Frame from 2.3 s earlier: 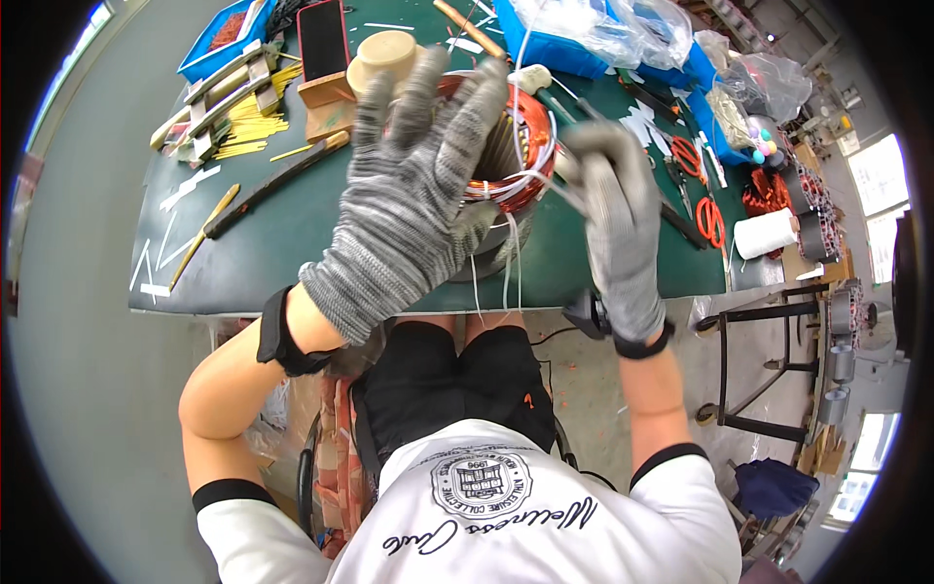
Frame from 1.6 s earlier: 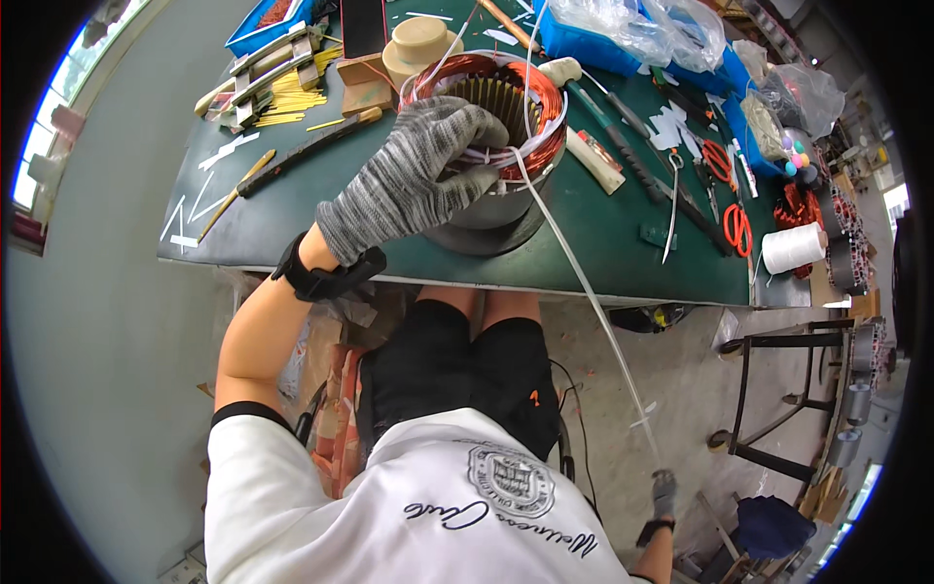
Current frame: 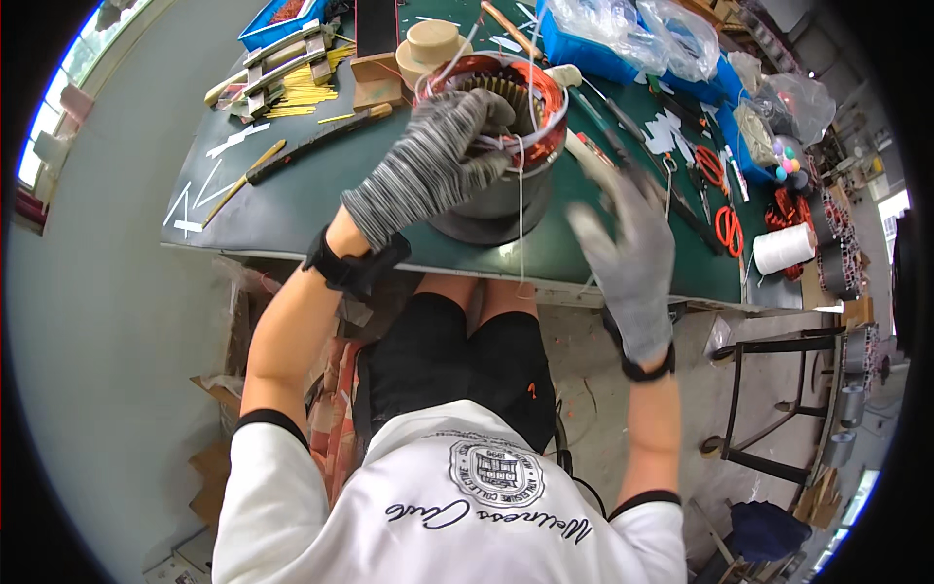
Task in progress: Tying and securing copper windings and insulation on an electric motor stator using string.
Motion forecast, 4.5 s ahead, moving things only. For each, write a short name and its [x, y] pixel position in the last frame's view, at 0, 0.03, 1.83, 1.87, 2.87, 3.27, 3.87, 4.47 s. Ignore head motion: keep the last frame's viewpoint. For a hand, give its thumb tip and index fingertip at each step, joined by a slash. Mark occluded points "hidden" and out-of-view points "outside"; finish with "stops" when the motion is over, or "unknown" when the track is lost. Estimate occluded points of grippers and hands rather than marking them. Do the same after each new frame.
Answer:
motor stator with copper windings: [493, 134] [492, 133] [497, 134] [498, 134] [497, 136] [481, 162] [494, 141] [497, 133]
white lacing string: [521, 234] [518, 228] [552, 279] [548, 277] [497, 209] [565, 195] [577, 205] [506, 229]
metal lacing needle: hidden hidden hidden hidden hidden hidden [469, 318] [520, 181]
left hand: [500, 160]/[503, 116] [504, 164]/[507, 112] [500, 164]/[501, 136] [498, 165]/[500, 136] [506, 173]/[518, 139] [505, 157]/[507, 132] [474, 166]/[496, 131] [489, 171]/[508, 133]
right hand: [579, 223]/[594, 185] [551, 186]/[570, 133] [596, 362]/[600, 353] [597, 355]/[602, 342] [590, 135]/[600, 106] [600, 301]/[592, 290] [496, 324]/[497, 314] [527, 189]/[540, 191]

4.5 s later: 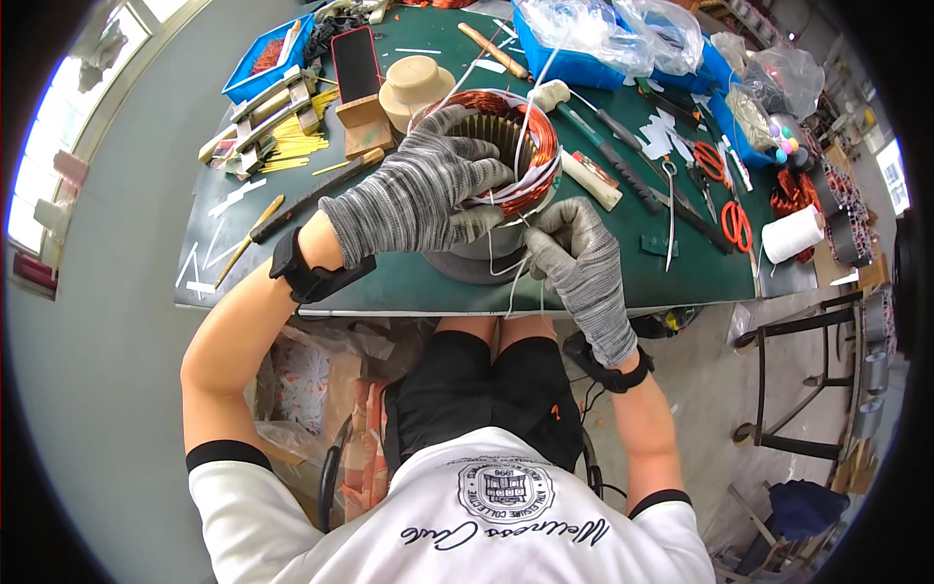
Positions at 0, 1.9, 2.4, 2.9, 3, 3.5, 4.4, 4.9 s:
motor stator with copper windings: [493, 172] [398, 185] [491, 177] [477, 173] [485, 173] [494, 173] [475, 157] [483, 162]
white lacing string: [514, 270] [611, 295] [533, 282] [404, 330] [492, 277] [501, 251] [626, 260] [665, 292]
metal lacing needle: [522, 219] hidden hidden hidden [484, 321] [478, 289] [654, 173] hidden
white-headed mallet with green handle: [595, 143] [595, 143] [595, 143] [595, 143] [595, 143] [595, 143] [595, 143] [591, 119]
left hand: [490, 214]/[505, 171] [463, 212]/[470, 176] [495, 205]/[510, 164] [498, 220]/[501, 185] [501, 221]/[507, 186] [516, 203]/[507, 180] [511, 225]/[511, 180] [517, 221]/[542, 171]
right hand: [531, 227]/[543, 227] [720, 494]/[737, 482] [549, 235]/[561, 210] [562, 190]/[537, 191] [561, 232]/[536, 239] [512, 281]/[498, 299] [666, 152]/[654, 152] [611, 146]/[604, 115]

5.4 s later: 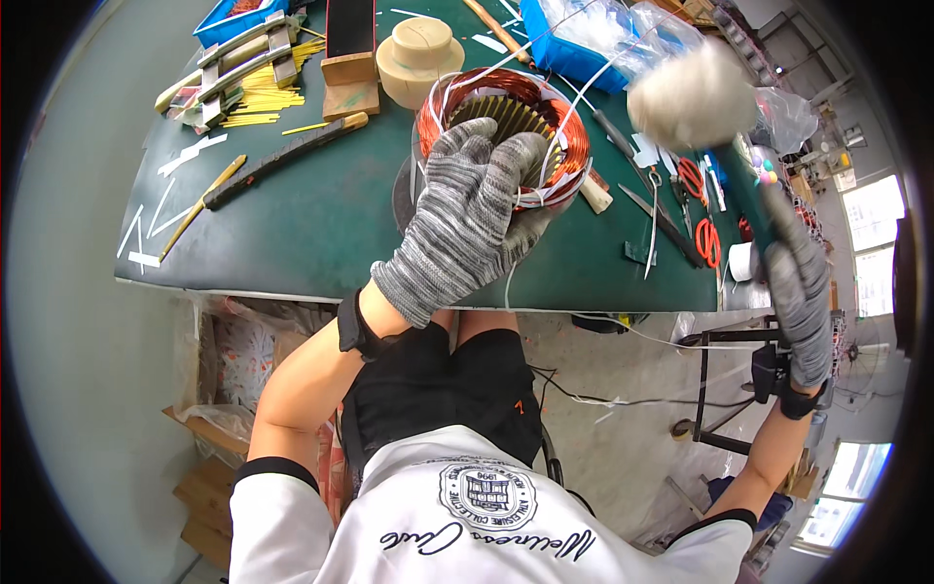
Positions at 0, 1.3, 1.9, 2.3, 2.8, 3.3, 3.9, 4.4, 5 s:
motor stator with copper windings: [501, 153] [496, 150] [515, 165] [501, 153] [502, 157] [484, 156] [501, 157] stops
white lacing string: [642, 333] [570, 261] [459, 275] [457, 277] [526, 255] [602, 276] [534, 277] [556, 265] [525, 299]
metal lacing needle: hidden [602, 124] [590, 165] [583, 187] [574, 216] hidden hidden hidden hidden
white-headed mallet with green handle: [733, 168] hidden [657, 204] stops
left hand: [535, 211]/[536, 145] [540, 228]/[540, 188] [491, 202]/[522, 163] [491, 209]/[500, 156] [515, 207]/[539, 128] [458, 210]/[476, 176] [513, 213]/[520, 165] [524, 215]/[524, 163] [528, 207]/[523, 181]
right hand: [761, 249]/[746, 193] [606, 149]/[585, 165] [563, 239]/[578, 193] [532, 229]/[539, 190] [582, 237]/[584, 205] [719, 457]/[722, 438] [569, 220]/[569, 207] [617, 245]/[586, 229] [561, 235]/[537, 238]

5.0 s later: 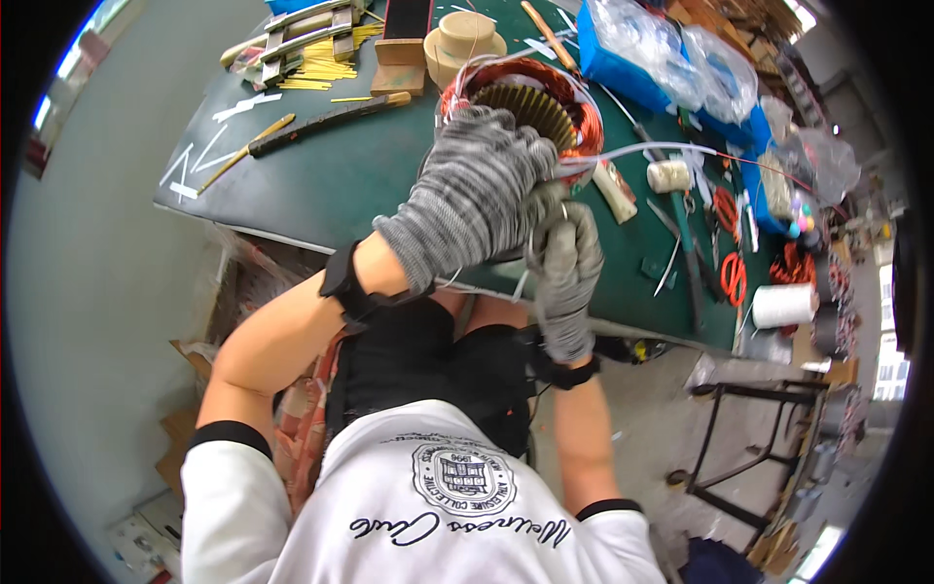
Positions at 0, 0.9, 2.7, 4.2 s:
motor stator with copper windings: [518, 139] [524, 150] [516, 148] [515, 157]
white lacing string: [522, 280] [475, 250] [538, 247] [495, 251]
left hand: [539, 190]/[538, 165] [503, 179]/[514, 140] [528, 182]/[537, 138] [553, 146]/[583, 132]
right hand: [566, 220]/[545, 222] [592, 281]/[601, 266] [650, 313]/[656, 292] [548, 225]/[525, 227]

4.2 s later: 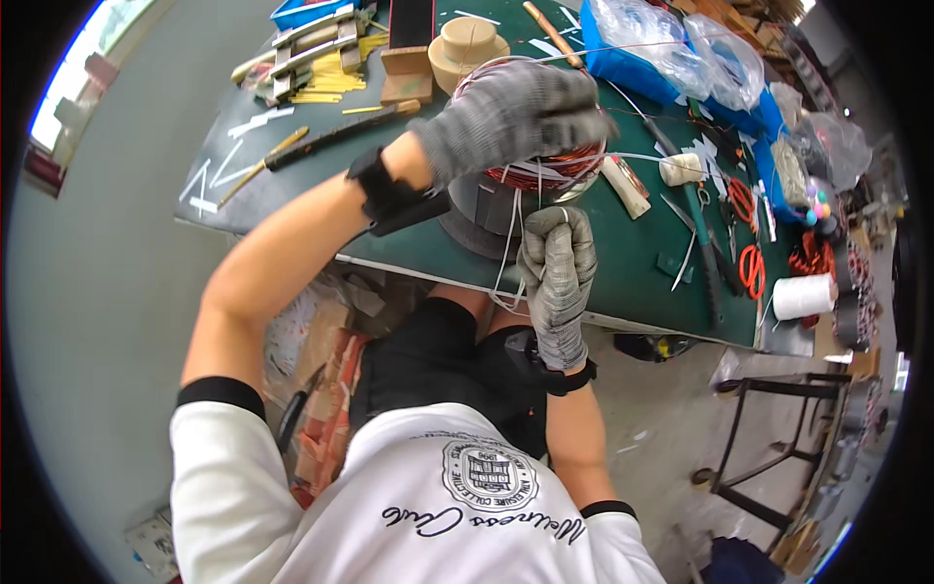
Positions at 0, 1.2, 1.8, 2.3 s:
motor stator with copper windings: [522, 164] [521, 144] stops
white lacing string: [508, 255] [515, 235] [559, 240] [524, 305]
metal lacing needle: [540, 193] [527, 209] hidden hidden
left hand: [558, 150]/[588, 135] [507, 204]/[519, 164] [517, 180]/[521, 155] [504, 173]/[508, 149]
right hand: [558, 228]/[536, 231] [540, 239]/[518, 241] [619, 310]/[612, 285] [597, 456]/[606, 439]

